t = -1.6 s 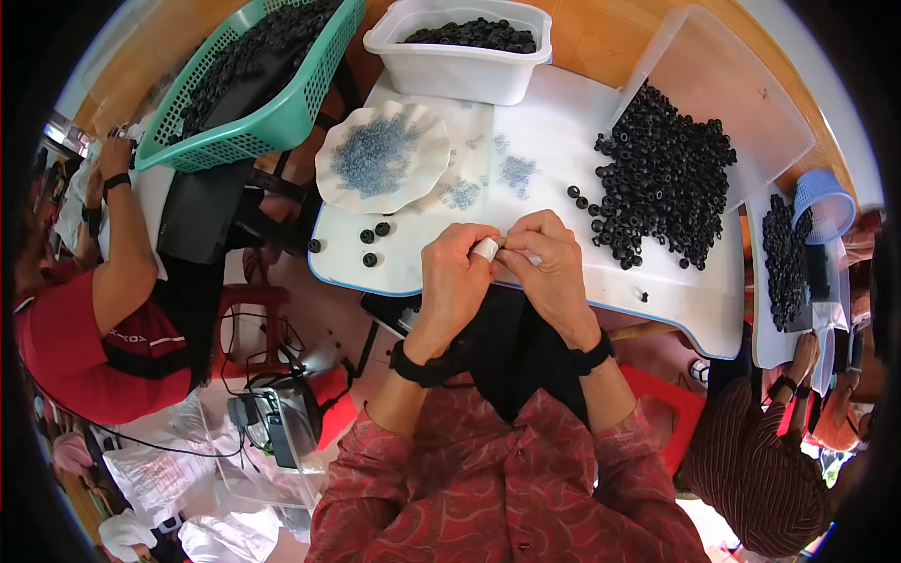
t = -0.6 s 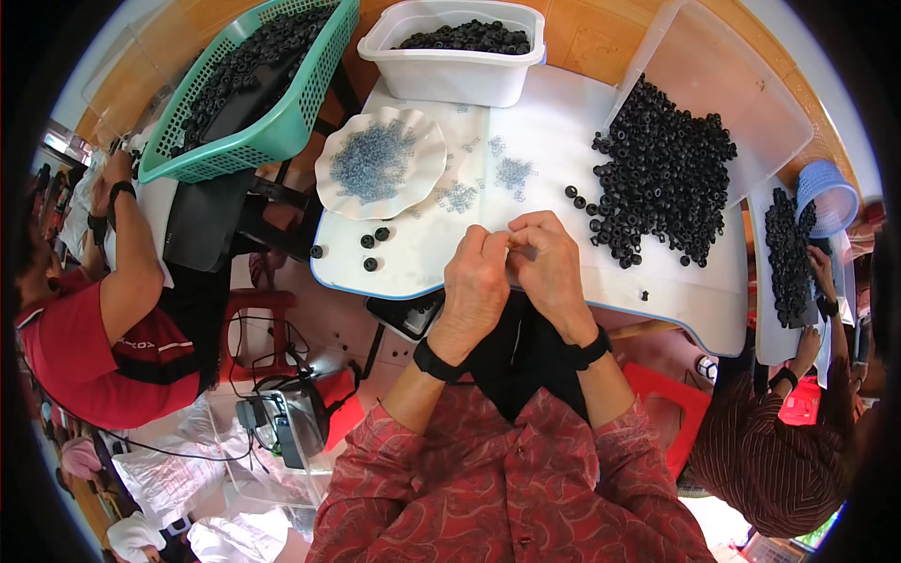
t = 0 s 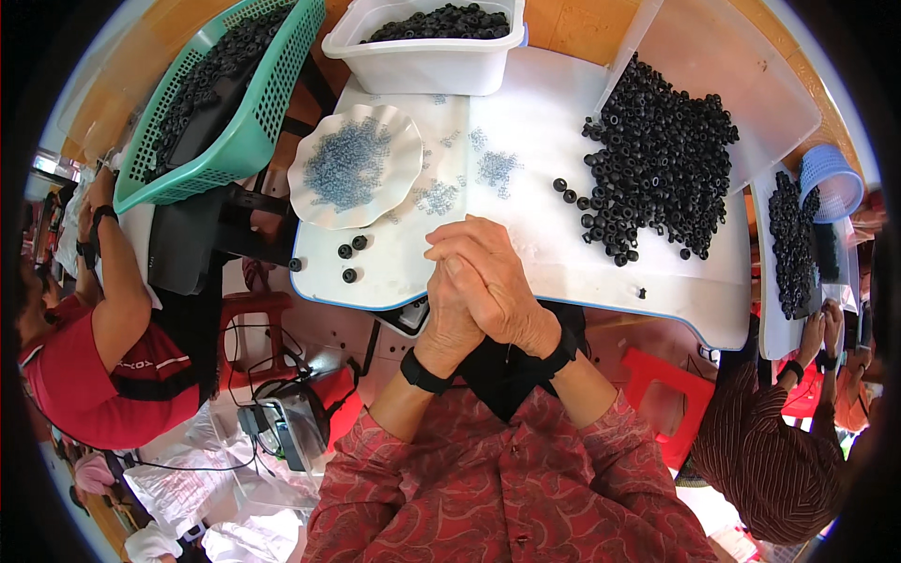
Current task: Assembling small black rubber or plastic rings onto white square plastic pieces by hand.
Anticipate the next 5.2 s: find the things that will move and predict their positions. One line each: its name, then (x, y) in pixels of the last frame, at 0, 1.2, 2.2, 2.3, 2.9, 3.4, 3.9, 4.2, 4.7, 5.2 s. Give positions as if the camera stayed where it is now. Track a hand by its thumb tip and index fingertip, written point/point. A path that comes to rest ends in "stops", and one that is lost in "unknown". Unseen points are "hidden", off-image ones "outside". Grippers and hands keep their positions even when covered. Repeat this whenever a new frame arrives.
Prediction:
left hand: (476, 272)/(473, 250) (457, 246)/(454, 234) (446, 230)/(447, 228) (448, 229)/(450, 229) (457, 240)/(463, 248) (475, 258)/(471, 241) (470, 251)/(477, 236) (470, 256)/(481, 238) (492, 251)/(497, 234) (450, 36)/(462, 34)
right hand: (459, 262)/(439, 254) (466, 280)/(450, 271) (470, 277)/(459, 276) (468, 276)/(457, 276) (476, 274)/(465, 270) (472, 262)/(457, 254) (492, 261)/(499, 246) (494, 259)/(499, 248) (511, 260)/(518, 254) (535, 268)/(540, 268)

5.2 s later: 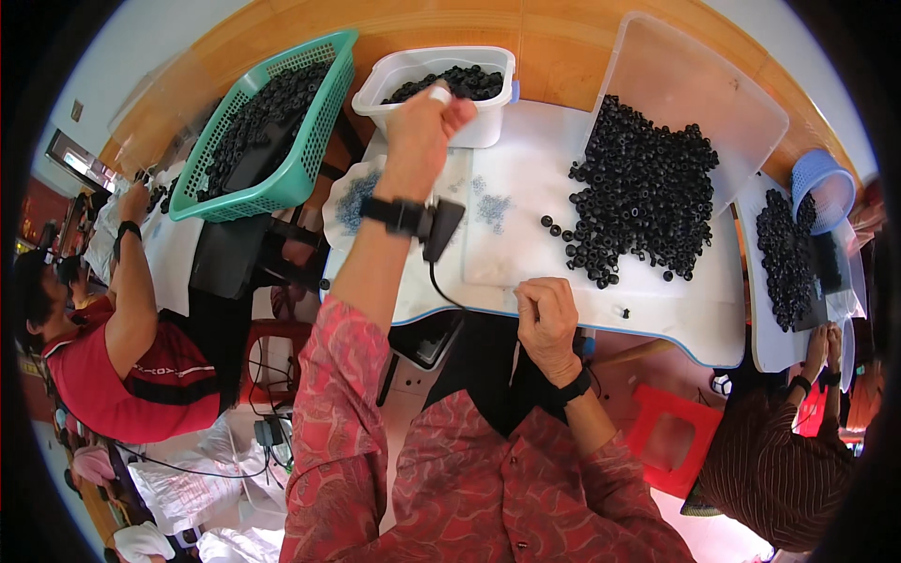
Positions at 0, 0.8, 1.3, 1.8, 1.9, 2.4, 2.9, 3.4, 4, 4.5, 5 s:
left hand: (448, 99)/(458, 96) (481, 245)/(482, 232) (492, 254)/(487, 232) (483, 258)/(473, 243) (484, 253)/(476, 240) (473, 246)/(479, 240) (484, 250)/(487, 238) (502, 269)/(505, 259) (509, 273)/(518, 255) (503, 262)/(520, 249) (509, 266)/(525, 252)

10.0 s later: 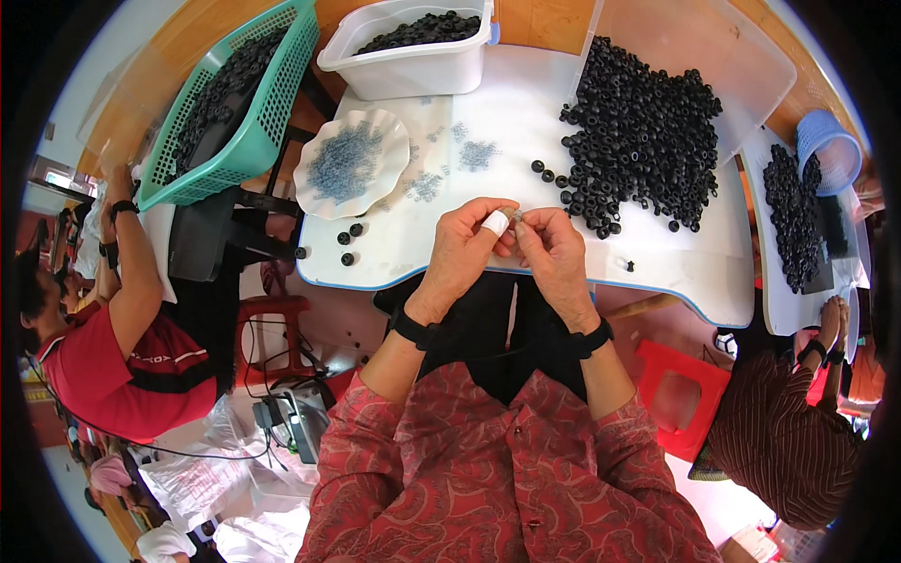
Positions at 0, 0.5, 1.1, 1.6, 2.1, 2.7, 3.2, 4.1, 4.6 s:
tiny metal spring: (517, 217) (515, 223) (515, 225) (508, 220) (500, 214) (509, 225) (514, 244) (522, 279) hidden
left hand: (503, 219)/(518, 208) (503, 224)/(514, 216) (501, 217)/(503, 230) (477, 202)/(486, 201) (488, 219)/(499, 216) (499, 229)/(511, 230) (477, 195)/(494, 193) (498, 206)/(507, 188) (560, 231)/(574, 219)
right hand: (521, 227)/(522, 222) (522, 228)/(517, 229) (518, 229)/(523, 224) (519, 223)/(524, 220) (514, 222)/(509, 208) (516, 233)/(515, 226) (532, 232)/(532, 234) (530, 288)/(534, 281) (545, 299)/(550, 295)

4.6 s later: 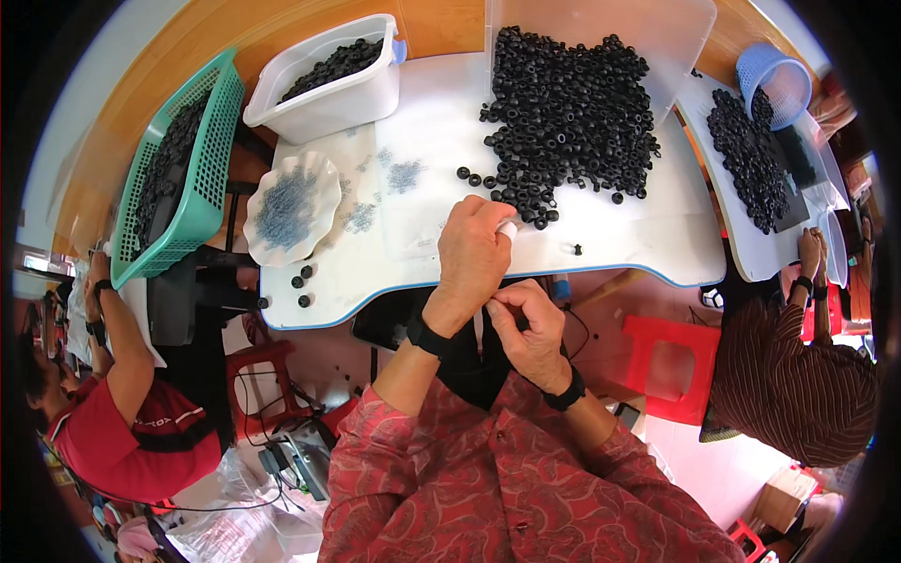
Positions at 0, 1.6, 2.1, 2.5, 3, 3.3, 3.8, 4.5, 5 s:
black round plastic cap: (541, 224) (490, 245) (477, 265) (478, 275) (482, 277) (477, 280) (474, 290) (469, 281) (472, 282)
tiny metal spring: hidden (519, 285) (504, 274) (490, 280) hidden hidden hidden hidden hidden
left hand: (500, 230)/(511, 216) (486, 257)/(491, 232) (471, 271)/(475, 247) (466, 282)/(473, 254) (472, 284)/(479, 256) (467, 287)/(475, 267) (462, 295)/(472, 277) (458, 286)/(471, 267) (460, 286)/(471, 268)
right hand: (494, 301)/(498, 297) (527, 293)/(528, 285) (517, 281)/(514, 268) (501, 284)/(500, 273) (495, 285)/(492, 275) (489, 287)/(488, 279) (484, 292)/(483, 290) (582, 249)/(592, 240) (579, 251)/(589, 242)

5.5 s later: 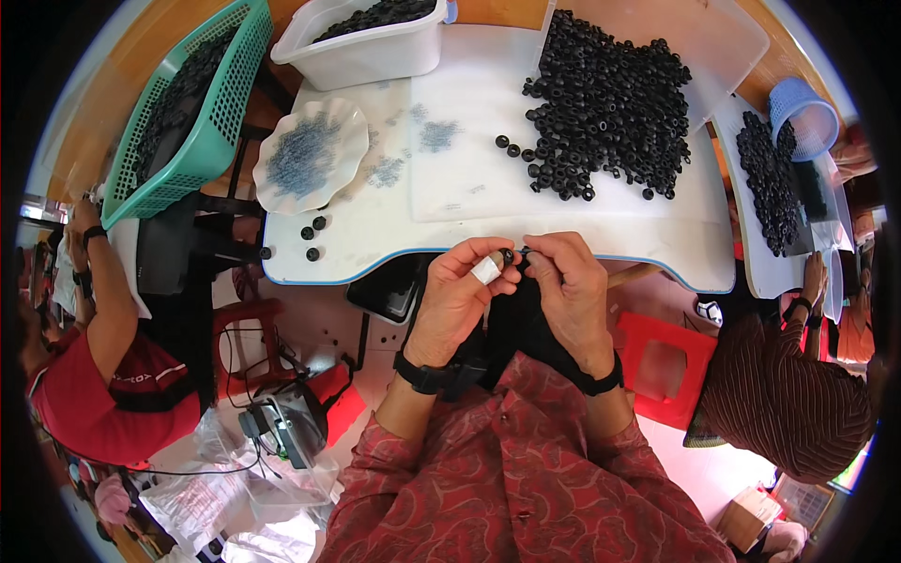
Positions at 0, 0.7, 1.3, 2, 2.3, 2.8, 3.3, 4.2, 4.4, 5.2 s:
small black plastic pin: (525, 251) (511, 242) (514, 244) (504, 246) (503, 245) (502, 247) (502, 249) (499, 251) stops
left hand: (493, 259)/(507, 243) (487, 258)/(501, 239) (490, 257)/(505, 240) (483, 252)/(497, 233) (482, 252)/(496, 233) (484, 251)/(496, 234) stops
right hand: (538, 256)/(534, 241) (520, 250)/(517, 232) (524, 249)/(518, 231) (515, 252)/(510, 239) (514, 251)/(508, 238) (513, 254)/(507, 239) stops

